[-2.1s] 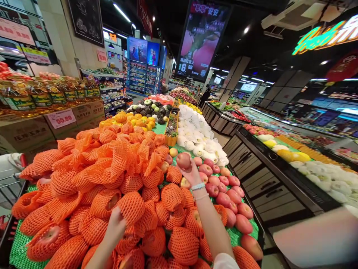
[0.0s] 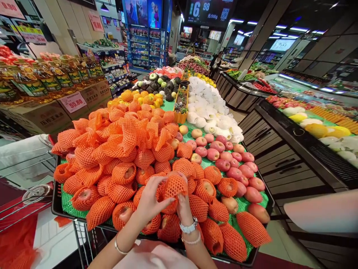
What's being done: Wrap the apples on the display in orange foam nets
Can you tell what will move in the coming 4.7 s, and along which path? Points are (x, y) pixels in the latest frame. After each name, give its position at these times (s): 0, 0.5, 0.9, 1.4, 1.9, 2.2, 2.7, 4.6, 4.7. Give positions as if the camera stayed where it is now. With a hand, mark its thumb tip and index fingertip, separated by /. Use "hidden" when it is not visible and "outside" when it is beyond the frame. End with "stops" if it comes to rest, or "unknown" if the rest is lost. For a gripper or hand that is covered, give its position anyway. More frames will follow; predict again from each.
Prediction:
red apple: (175, 186) (168, 190) (169, 194) (169, 192) (168, 195) (167, 195) (163, 199) (155, 190) (158, 188)
orange foam net: (174, 186) (168, 189) (169, 193) (168, 194) (167, 196) (166, 196) (162, 199) (154, 191) (157, 188)
left hand: (169, 194)/(167, 181) (157, 180)/(162, 179) (158, 177)/(161, 176) (152, 191)/(160, 177) (150, 189)/(156, 191) (148, 192)/(160, 188) (153, 194)/(162, 202) unknown

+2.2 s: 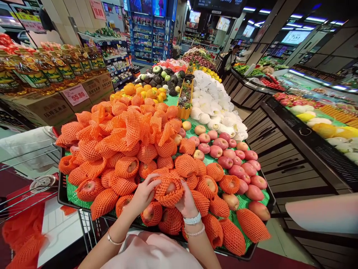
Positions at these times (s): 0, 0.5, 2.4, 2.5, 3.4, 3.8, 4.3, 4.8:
red apple: (169, 190) (165, 193) (159, 184) (161, 182) (167, 179) (163, 181) (157, 178) (156, 186)
orange foam net: (169, 191) (165, 194) (157, 185) (160, 183) (167, 179) (164, 181) (157, 178) (157, 186)
left hand: (151, 186)/(163, 183) (156, 188)/(165, 197) unknown
right hand: (178, 179)/(171, 179) (173, 180)/(165, 181) (175, 183)/(169, 175) (177, 183)/(167, 176) (179, 182)/(173, 176) (174, 183)/(170, 178) (163, 191)/(167, 176) (167, 192)/(168, 179)

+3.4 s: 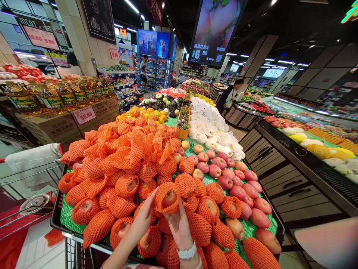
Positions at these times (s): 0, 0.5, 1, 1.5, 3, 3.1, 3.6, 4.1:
red apple: (168, 198) (164, 200) (158, 196) (156, 206) (158, 202) (158, 202) (157, 199) (175, 193)
orange foam net: (168, 198) (164, 200) (158, 196) (157, 205) (158, 202) (158, 202) (157, 199) (175, 193)
left hand: (154, 204)/(158, 189) (158, 217)/(157, 189) (161, 210)/(159, 195) (150, 192)/(156, 192) (165, 217)/(145, 192) (164, 215)/(139, 189) (155, 203)/(147, 186) (152, 200)/(162, 187)
right hand: (179, 201)/(173, 195) (175, 202)/(171, 197) (164, 210)/(167, 194) (167, 212)/(169, 198) (168, 205)/(165, 199) (168, 205)/(164, 196) (153, 226)/(171, 188) (181, 200)/(181, 189)

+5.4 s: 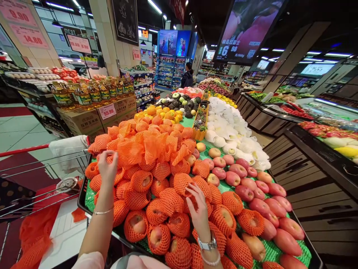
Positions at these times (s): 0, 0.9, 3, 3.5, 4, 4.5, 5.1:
yellowish apple: (191, 160) (191, 160) (194, 157) (199, 153) (204, 174) (189, 192) (183, 201)
orange foam net: (116, 155) (171, 209) hidden hidden hidden (167, 199) (171, 204)
left hand: (118, 152)/(116, 154) (156, 202)/(159, 202) unknown
right hand: (188, 197)/(185, 189) (182, 212)/(179, 208) (193, 160)/(193, 154) (200, 161)/(198, 155) (205, 181)/(214, 167) (190, 201)/(203, 182) (183, 214)/(192, 188)

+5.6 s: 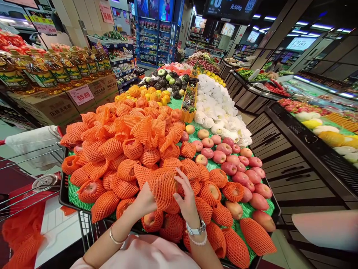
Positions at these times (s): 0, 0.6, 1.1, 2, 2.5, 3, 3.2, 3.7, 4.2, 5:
yellowish apple: (166, 188) (163, 186) (161, 183) (180, 185) (171, 188) (164, 183) (168, 176) (187, 119) (176, 116) (176, 116)
orange foam net: (163, 188) (163, 187) (161, 183) (180, 185) (170, 191) (164, 185) (168, 177) (187, 119) (176, 116) (176, 116)
orange foam net: (171, 137) (171, 137) (171, 137) (171, 137) (171, 137) (171, 137) (171, 137) (171, 137) (171, 137) (163, 158)
orange foam net: (142, 175) (142, 175) (142, 175) (142, 175) (142, 175) (142, 175) (142, 175) (142, 175) (142, 175) (146, 182)
left hand: (170, 197)/(171, 193) (158, 184)/(159, 187) unknown
right hand: (171, 191)/(171, 178) (175, 188)/(179, 183) (179, 188)/(179, 178) (188, 191)/(190, 179) (194, 207)/(178, 178) (180, 200)/(178, 174) (164, 196)/(178, 169) (187, 115)/(188, 114) (170, 120)/(171, 117) (177, 157)/(177, 155)

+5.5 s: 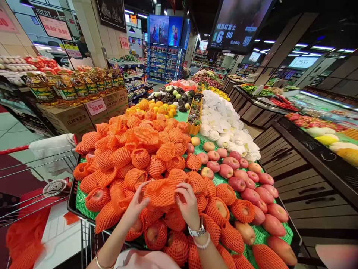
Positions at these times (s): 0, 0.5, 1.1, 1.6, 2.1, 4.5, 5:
orange foam net: (161, 192) (158, 196) (166, 197) (174, 205) (173, 215) (151, 194) (165, 195)
orange foam net: (120, 197) (100, 203) stops
red apple: (190, 148) (190, 148) (190, 148) (190, 148) (190, 148) (208, 143) (184, 182)
right hand: (178, 193)/(172, 192) (170, 196)/(165, 190) (180, 197)/(184, 194) (179, 211)/(178, 196) (174, 223)/(176, 201) (217, 139)/(207, 141) (190, 190)/(190, 171)

